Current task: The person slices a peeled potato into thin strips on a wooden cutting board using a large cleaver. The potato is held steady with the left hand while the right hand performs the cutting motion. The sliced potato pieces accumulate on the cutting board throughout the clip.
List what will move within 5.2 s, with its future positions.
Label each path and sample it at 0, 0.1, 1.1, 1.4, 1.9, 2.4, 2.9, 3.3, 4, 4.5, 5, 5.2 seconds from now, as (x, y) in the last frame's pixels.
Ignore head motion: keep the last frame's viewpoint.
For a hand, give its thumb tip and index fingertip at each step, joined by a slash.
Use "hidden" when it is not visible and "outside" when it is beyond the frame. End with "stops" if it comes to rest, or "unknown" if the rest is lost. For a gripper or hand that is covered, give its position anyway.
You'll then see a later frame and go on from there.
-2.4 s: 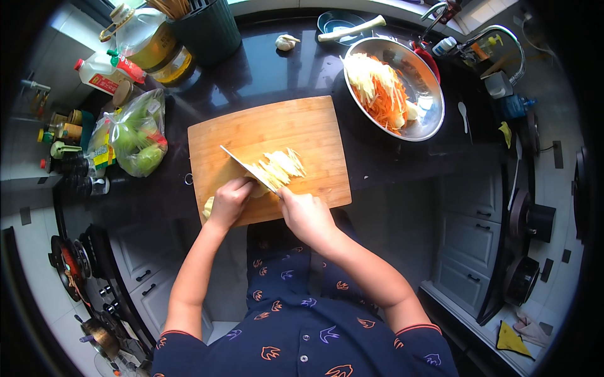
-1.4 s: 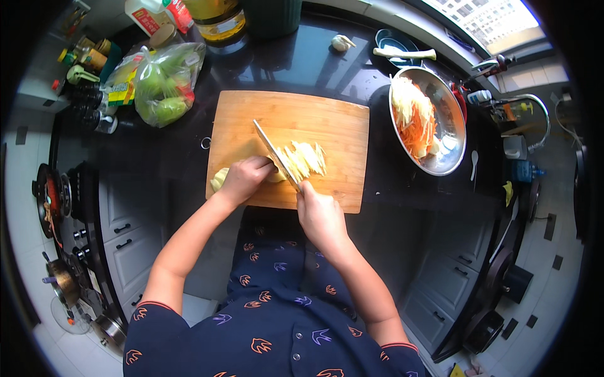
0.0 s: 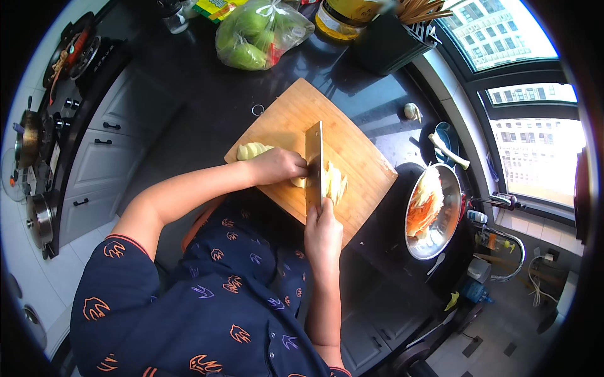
large steel cleaver: (314, 167) (313, 168) (313, 165) (316, 168) (313, 163) (313, 163) (314, 164) (313, 163) (312, 164) (308, 163) (301, 159) (300, 157)
peeled sliced potato: (299, 180) (299, 181) (299, 180) (298, 180) (297, 178) (294, 174) (288, 170) (291, 172) (291, 176) (294, 177) (281, 168) (277, 166)
left hand: (297, 173)/(301, 175) (297, 173)/(301, 174) (296, 173)/(296, 173) (295, 172)/(297, 172) (294, 172)/(300, 172) (281, 176)/(290, 173) (279, 179)/(294, 163) (285, 180)/(297, 165) (288, 170)/(291, 170) (289, 170)/(292, 171) (284, 164)/(291, 166) (281, 161)/(288, 163)
right hand: (313, 206)/(317, 202) (311, 206)/(316, 202) (308, 200)/(314, 195) (314, 202)/(320, 197) (309, 197)/(318, 190) (309, 197)/(316, 193) (309, 197)/(316, 192) (309, 197)/(316, 192) (309, 200)/(316, 196) (305, 202)/(311, 197) (298, 200)/(302, 197) (296, 197)/(300, 192)

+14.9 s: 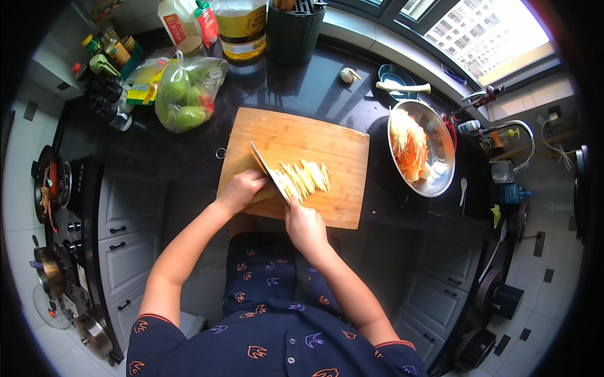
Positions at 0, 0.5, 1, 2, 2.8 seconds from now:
right hand: (289, 206)/(292, 206) (288, 207)/(291, 207) (287, 212)/(291, 209) (290, 224)/(293, 220) (293, 221)/(294, 219)

